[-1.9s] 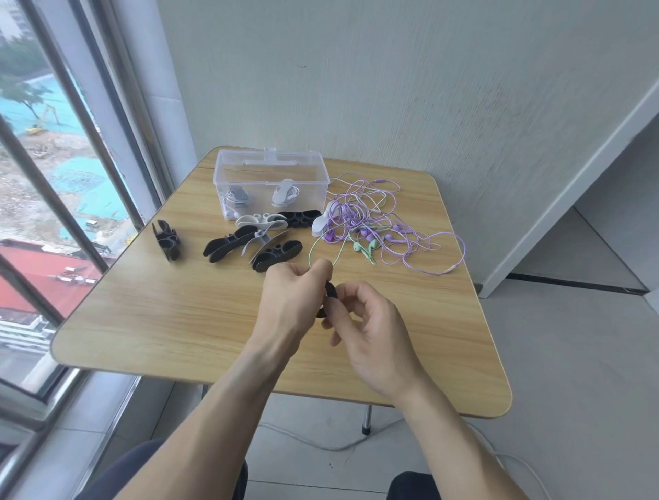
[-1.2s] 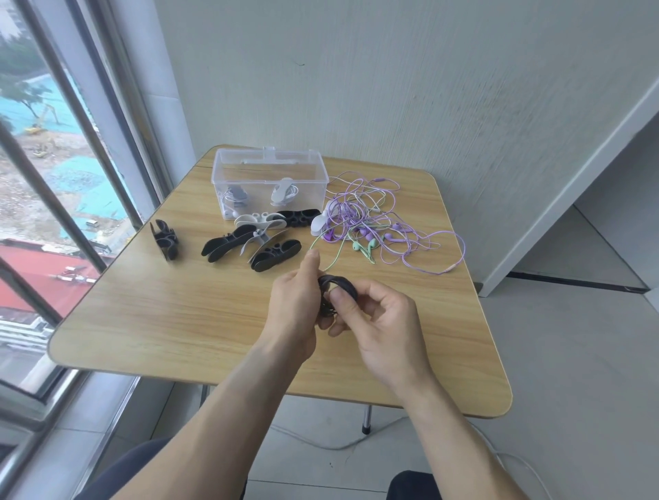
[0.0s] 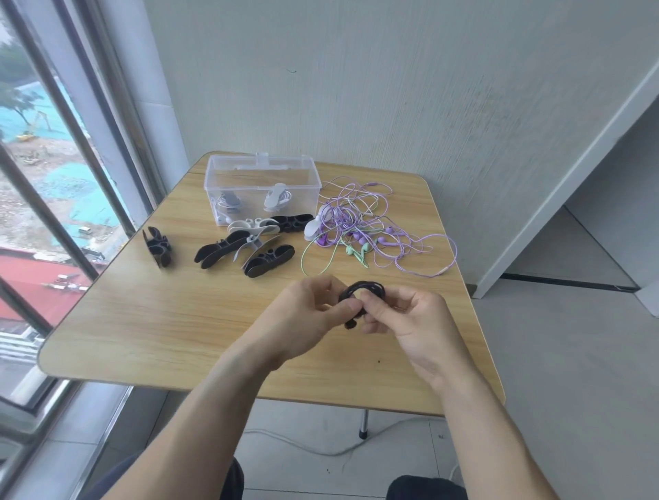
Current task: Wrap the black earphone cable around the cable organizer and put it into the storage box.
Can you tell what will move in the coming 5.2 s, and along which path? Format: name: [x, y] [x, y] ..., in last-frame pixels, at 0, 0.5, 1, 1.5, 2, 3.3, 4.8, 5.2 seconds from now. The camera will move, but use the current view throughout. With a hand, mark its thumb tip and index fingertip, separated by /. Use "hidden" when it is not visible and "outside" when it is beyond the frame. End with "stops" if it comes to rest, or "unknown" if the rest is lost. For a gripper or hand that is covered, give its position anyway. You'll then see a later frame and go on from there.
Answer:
black earphone cable: [361, 298] [343, 303] [342, 307] [334, 299] [344, 296] [341, 325] [343, 326] [359, 284]
black cable organizer clip: [269, 260] [269, 260] [277, 268] [299, 290] [295, 315] [322, 314] [322, 297] [317, 277]
left hand: [361, 300]/[350, 309] [272, 250]/[273, 244] [276, 277]/[272, 271] [319, 306]/[330, 281] [321, 309]/[332, 301] [330, 311]/[344, 305] [362, 295]/[358, 281] [346, 273]/[338, 255]
right hand: [359, 298]/[358, 296] [345, 295]/[342, 299] [341, 302]/[342, 308] [334, 295]/[329, 293] [344, 290]/[340, 289] [338, 320]/[333, 329] [323, 310]/[311, 313] [349, 291]/[356, 299]

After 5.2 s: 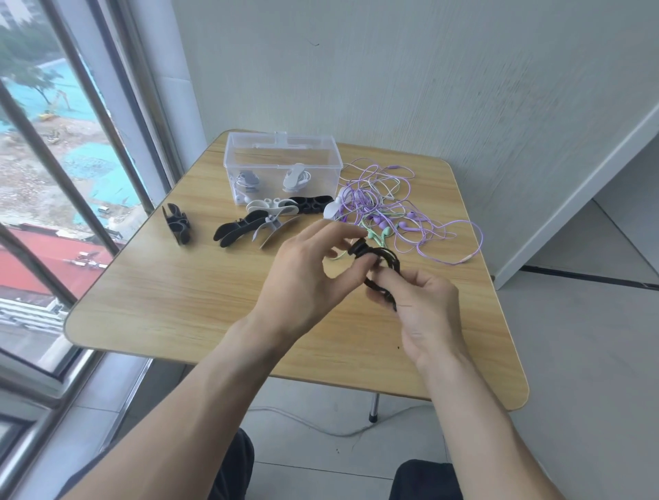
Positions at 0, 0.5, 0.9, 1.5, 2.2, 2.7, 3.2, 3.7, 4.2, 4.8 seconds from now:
black earphone cable: [382, 268] [375, 274] [365, 274] [359, 285] [352, 291] [350, 284] [355, 290] [362, 282] [355, 280] [352, 293]
black cable organizer clip: [361, 250] [362, 270] [357, 269] [347, 281] [341, 285] [336, 280] [344, 288] [350, 280] [343, 276] [339, 276]
left hand: [371, 256]/[363, 236] [369, 281]/[369, 243] [348, 272]/[367, 260] [352, 280]/[356, 272] [348, 284]/[347, 288] [339, 278]/[341, 280] [341, 290]/[350, 275] [352, 275]/[361, 262] [336, 272]/[346, 261] [341, 278]/[345, 285]
right hand: [371, 275]/[378, 284] [378, 278]/[386, 255] [364, 284]/[368, 274] [360, 287]/[357, 282] [360, 295]/[353, 285] [352, 291]/[352, 279] [350, 293]/[349, 284] [366, 278]/[363, 263] [357, 280]/[352, 268] [352, 276]/[342, 267]

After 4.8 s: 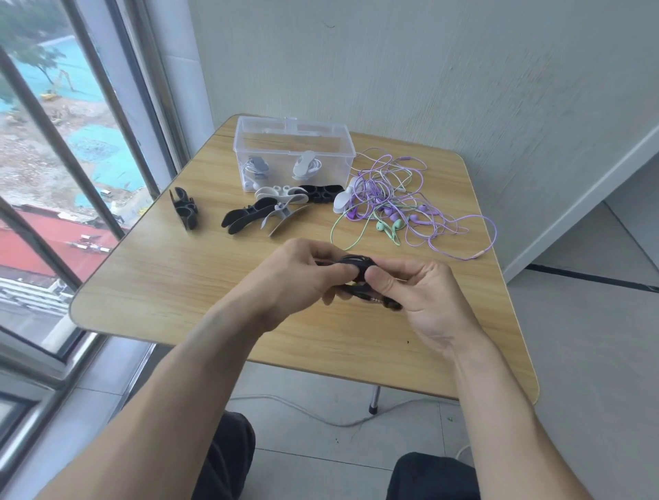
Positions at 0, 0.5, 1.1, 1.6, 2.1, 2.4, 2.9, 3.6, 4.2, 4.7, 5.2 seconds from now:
black earphone cable: [366, 286] [360, 280] [351, 250] [358, 265] [340, 241] [344, 241] [372, 241] [376, 240] [357, 241] [357, 240] [362, 244]
black cable organizer clip: [352, 268] [360, 273] [344, 239] [363, 255] [335, 225] [347, 228] [372, 232] [372, 237] [352, 238] stops
left hand: [354, 270]/[357, 277] [357, 279]/[362, 276] [336, 235]/[343, 229] [348, 250]/[363, 244] [329, 225]/[333, 218] [344, 229]/[337, 224] [367, 230]/[365, 227] [364, 246]/[365, 245] [353, 250]/[353, 241] [351, 248]/[346, 239] [359, 253]/[363, 249]
right hand: [367, 268]/[355, 258] [366, 264]/[367, 262] [380, 248]/[376, 240] [419, 238]/[417, 238] [353, 269]/[360, 255] [340, 265]/[350, 248] [359, 268]/[363, 255] [382, 254]/[387, 238] [379, 253]/[382, 239] [375, 259]/[383, 239] [385, 255]/[391, 241]

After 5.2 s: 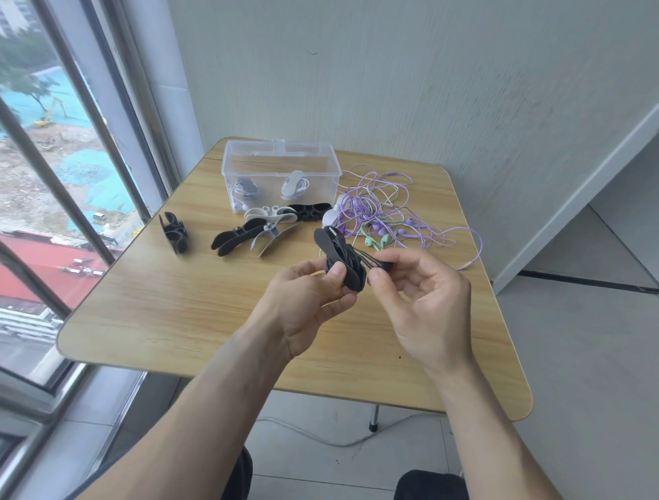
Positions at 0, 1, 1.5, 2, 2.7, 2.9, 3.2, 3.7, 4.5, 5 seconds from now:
black earphone cable: [348, 262] [342, 262] [340, 261] [340, 262] [333, 261] [330, 257] [332, 258] [325, 256] [315, 163] [270, 163]
black cable organizer clip: [339, 259] [335, 254] [331, 255] [332, 254] [326, 258] [327, 254] [329, 256] [325, 254] [309, 158] [268, 162]
left hand: [346, 270]/[350, 267] [339, 267]/[335, 261] [335, 271]/[336, 265] [335, 269]/[338, 263] [331, 266]/[338, 260] [333, 264]/[338, 260] [333, 265]/[341, 260] [333, 260]/[338, 262] [272, 219]/[270, 219] [254, 225]/[247, 225]
right hand: [371, 272]/[375, 258] [371, 280]/[368, 260] [359, 286]/[365, 266] [354, 286]/[362, 271] [360, 275]/[366, 258] [364, 265]/[359, 263] [368, 269]/[366, 257] [341, 282]/[356, 274] [335, 162]/[334, 158] [276, 157]/[271, 159]

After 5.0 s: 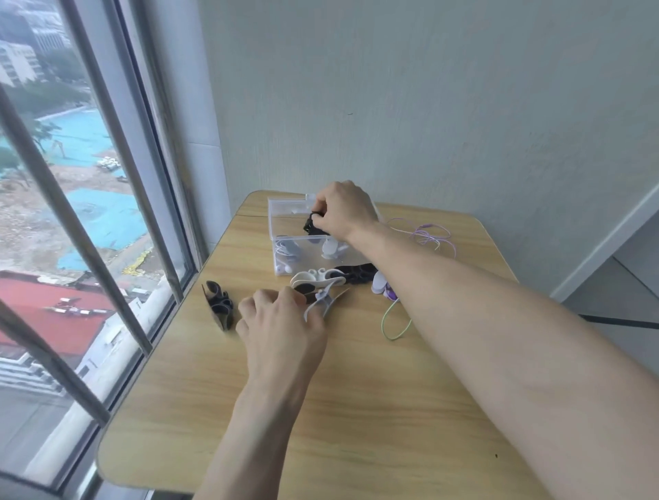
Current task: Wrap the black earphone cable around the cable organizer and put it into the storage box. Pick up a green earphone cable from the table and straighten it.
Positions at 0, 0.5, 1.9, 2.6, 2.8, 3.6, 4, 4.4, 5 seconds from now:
black earphone cable: [315, 224] [317, 250] stops
black cable organizer clip: [313, 223] [317, 248] stops
green earphone cable: [391, 321] [391, 321] [452, 343] [432, 239] [453, 219] [475, 222] [423, 374] [362, 300] [400, 280]
tangled purple earphone cables: [417, 247] [417, 247] [417, 247] [417, 247] [417, 247] [417, 247] [471, 309] [464, 300] [487, 306]
left hand: [314, 298]/[301, 296] [320, 307]/[312, 300] [408, 323]/[408, 337] [335, 268]/[347, 323] [343, 274]/[359, 325] [365, 282]/[382, 302] [444, 273]/[437, 286] [313, 266]/[339, 276] [334, 279]/[355, 302]
right hand: [322, 217]/[316, 220] [344, 194]/[349, 222] [520, 253]/[510, 259] [530, 173]/[523, 181] [579, 110]/[552, 153] [588, 18]/[548, 103] [429, 308]/[446, 300] [461, 280]/[478, 278] [537, 129]/[499, 213]

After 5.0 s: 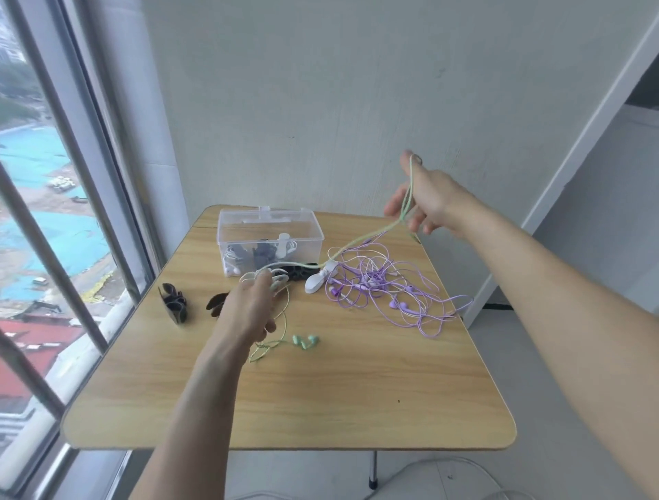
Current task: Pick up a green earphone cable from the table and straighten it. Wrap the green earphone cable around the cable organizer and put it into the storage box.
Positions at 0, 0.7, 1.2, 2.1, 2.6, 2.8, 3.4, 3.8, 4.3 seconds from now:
green earphone cable: [312, 266] [316, 370] [327, 387] [285, 328] [299, 332] [297, 332] [344, 427] [337, 395] [335, 420]
left hand: [265, 270]/[285, 288] [307, 316]/[283, 333] [352, 317]/[347, 302] [364, 343]/[372, 355] [367, 327]/[384, 331] [360, 327]/[375, 345] [339, 313]/[344, 337] [349, 323]/[368, 322] [337, 322]/[345, 304]
right hand: [403, 153]/[387, 214] [347, 355]/[347, 356] [376, 345]/[383, 350] [363, 325]/[363, 346] [372, 357]/[405, 356] [367, 356]/[394, 360] [366, 341]/[362, 339] [357, 323]/[352, 333] [342, 348]/[337, 364]

